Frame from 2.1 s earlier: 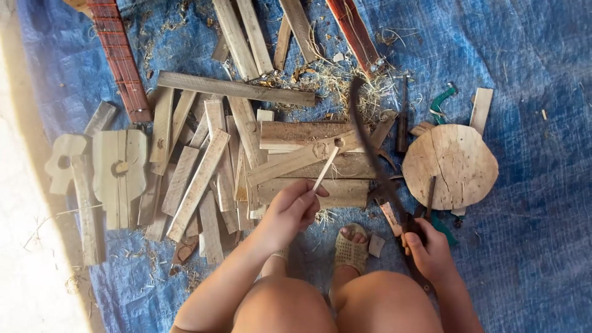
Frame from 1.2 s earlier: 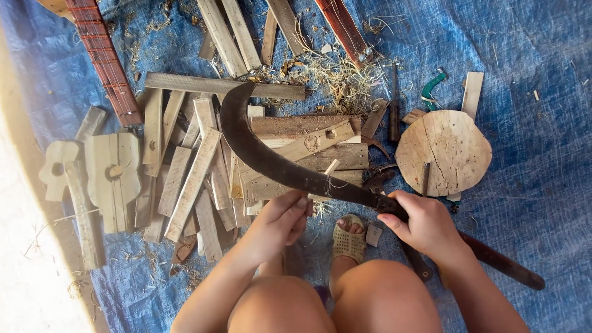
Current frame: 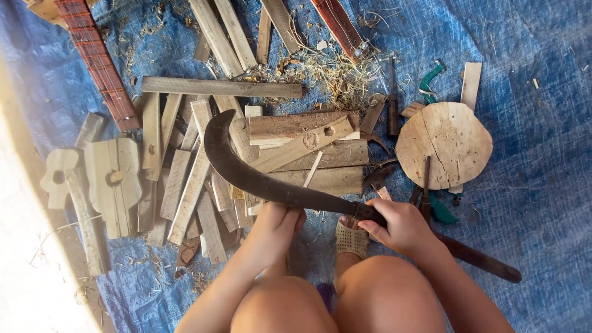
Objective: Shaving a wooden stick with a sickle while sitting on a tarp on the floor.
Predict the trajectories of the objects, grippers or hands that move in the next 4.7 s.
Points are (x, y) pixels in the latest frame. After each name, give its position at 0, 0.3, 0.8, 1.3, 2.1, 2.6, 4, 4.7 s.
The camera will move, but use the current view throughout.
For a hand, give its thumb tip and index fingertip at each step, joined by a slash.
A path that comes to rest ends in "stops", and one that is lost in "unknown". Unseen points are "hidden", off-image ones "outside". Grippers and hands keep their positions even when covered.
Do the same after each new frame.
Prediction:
long-handled dark sickle: (340, 205) (346, 202) (347, 212) (351, 200) (345, 214) (412, 157) (336, 211) (398, 163)
thin pale wooden stick: (311, 174) (317, 178) (317, 180) (315, 180) (312, 184) (303, 185) (309, 178) (300, 180)
left hand: (294, 207)/(303, 226) (300, 205)/(307, 229) (298, 212)/(310, 221) (298, 210)/(306, 225) (295, 220)/(304, 220) (289, 213)/(300, 214) (293, 219)/(302, 221) (285, 217)/(287, 198)
right hand: (362, 219)/(365, 210) (366, 216)/(377, 200) (368, 226)/(372, 216) (370, 215)/(380, 196) (366, 229)/(375, 213) (428, 185)/(434, 181) (363, 227)/(366, 210) (415, 189)/(411, 189)

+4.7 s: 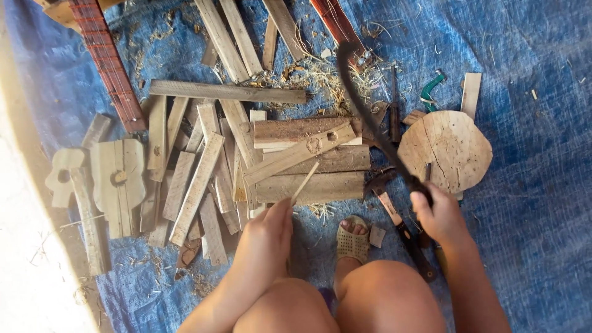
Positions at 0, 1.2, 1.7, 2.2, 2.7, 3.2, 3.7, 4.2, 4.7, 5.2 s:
long-handled dark sickle: (401, 170) (347, 197) (355, 194) (347, 208) (387, 160) (360, 199) (338, 213) (381, 167) (333, 211) (351, 188)
thin pale wooden stick: (304, 184) (305, 170) (303, 182) (307, 181) (305, 189) (305, 189) (315, 183) (303, 185) (306, 179) (297, 187)
left hand: (288, 221)/(291, 202) (286, 217)/(284, 195) (289, 218)/(290, 207) (291, 220)/(296, 207) (291, 222)/(294, 213) (300, 217)/(301, 210) (295, 225)/(296, 220) (291, 216)/(290, 212) (287, 219)/(291, 211) (291, 211)/(287, 206)
right hand: (418, 196)/(414, 196) (370, 217)/(372, 216) (379, 205)/(383, 202) (370, 224)/(371, 216) (404, 185)/(409, 180) (381, 220)/(380, 209) (363, 230)/(371, 213) (395, 198)/(393, 197) (358, 228)/(365, 209) (371, 205)/(381, 195)

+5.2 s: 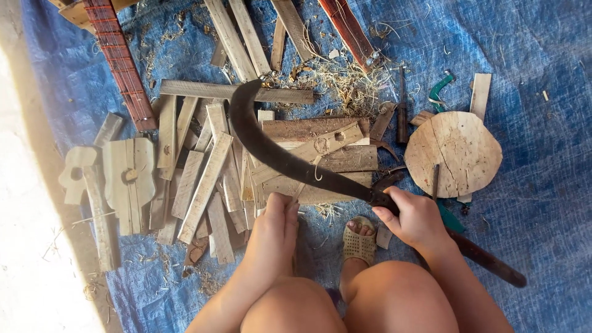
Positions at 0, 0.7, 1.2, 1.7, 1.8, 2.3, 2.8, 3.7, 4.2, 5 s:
long-handled dark sickle: (355, 190) (402, 158) (335, 209) (350, 200) (337, 214) (377, 168) (341, 209) (368, 172) (333, 212) (348, 191)
thin pale wooden stick: (302, 187) (291, 179) (300, 177) (299, 189) (305, 180) (298, 183) (299, 173) (296, 184) (301, 177) (298, 185)
left hand: (296, 211)/(292, 206) (282, 208)/(278, 207) (286, 215)/(290, 212) (291, 214)/(291, 216) (286, 221)/(291, 219) (286, 213)/(284, 214) (288, 207)/(295, 206) (282, 213)/(281, 208) (288, 220)/(283, 209) (285, 212)/(281, 212)
right hand: (375, 208)/(386, 197) (416, 187)/(413, 193) (358, 226)/(366, 211) (370, 220)/(372, 216) (361, 229)/(362, 223) (389, 197)/(388, 197) (361, 226)/(363, 222) (379, 198)/(377, 198) (355, 229)/(358, 225) (365, 210)/(371, 205)

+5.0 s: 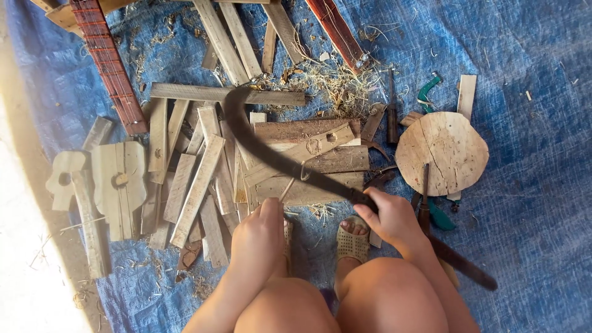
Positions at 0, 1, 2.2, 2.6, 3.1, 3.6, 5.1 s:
long-handled dark sickle: (340, 190) (334, 196) (325, 212) (322, 209) (347, 177) (338, 199) (339, 203)
thin pale wooden stick: (290, 185) (287, 187) (295, 179) (297, 180) (300, 182) (295, 187) (298, 175)
left hand: (278, 212)/(275, 213) (275, 217)/(273, 208) (283, 219)/(287, 218) (284, 222)/(285, 223) (289, 210)/(296, 218) (285, 207)/(295, 216) (287, 206)/(287, 196)
right hand: (358, 207)/(363, 202) (351, 208)/(353, 207) (346, 226)/(349, 219) (341, 222)/(347, 211) (363, 199)/(363, 196) (361, 214)/(357, 222) (363, 213)/(365, 211)

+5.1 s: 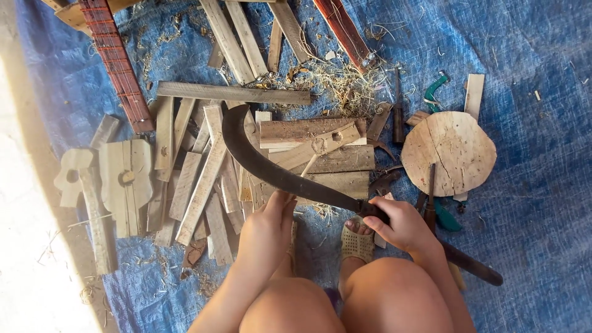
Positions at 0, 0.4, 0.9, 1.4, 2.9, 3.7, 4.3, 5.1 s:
long-handled dark sickle: (344, 202) (343, 204) (342, 203) (390, 163) (375, 167) (332, 203) (342, 195) (370, 180)
thin pale wooden stick: (304, 173) (305, 175) (312, 179) (290, 183) (292, 182) (300, 175) (305, 173) (282, 173)
left hand: (293, 204)/(292, 194) (292, 206)/(298, 194) (292, 210)/(299, 208) (279, 208)/(285, 215) (282, 207)/(288, 205) (287, 205)/(288, 207) (290, 202)/(290, 199) (287, 189)/(295, 183)
right hand: (369, 212)/(371, 210) (366, 213)/(366, 217) (362, 214)/(363, 211) (399, 187)/(400, 196) (385, 185)/(384, 198) (355, 211)/(357, 210) (359, 204)/(363, 202) (382, 200)/(376, 210)

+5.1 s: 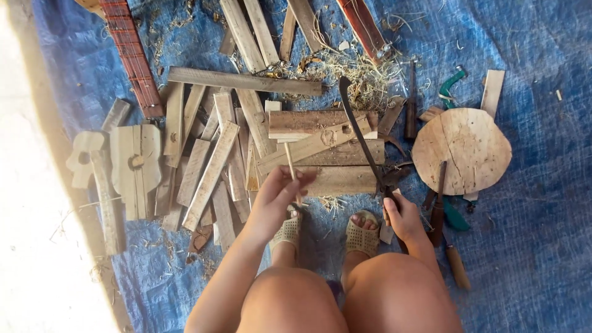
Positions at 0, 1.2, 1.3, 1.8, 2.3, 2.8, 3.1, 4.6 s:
long-handled dark sickle: (377, 178) (369, 182) (368, 180) (360, 181) (359, 182) (428, 127) (371, 167) (352, 190)
thin pale wooden stick: (291, 165) (312, 136) (316, 136) (342, 145) (343, 145) (314, 143) (322, 138) (327, 151)
left hand: (296, 180)/(304, 175) (305, 152)/(309, 147) (302, 145)/(312, 146) (325, 168)/(331, 182) (321, 173)/(329, 188) (297, 165)/(309, 175) (308, 160)/(318, 169) (305, 182)/(316, 195)
right hand: (388, 198)/(382, 208) (381, 203)/(371, 205) (379, 203)/(372, 208) (377, 201)/(373, 206) (378, 199)/(382, 192) (428, 151)/(432, 165) (391, 183)/(392, 189) (374, 202)/(376, 195)

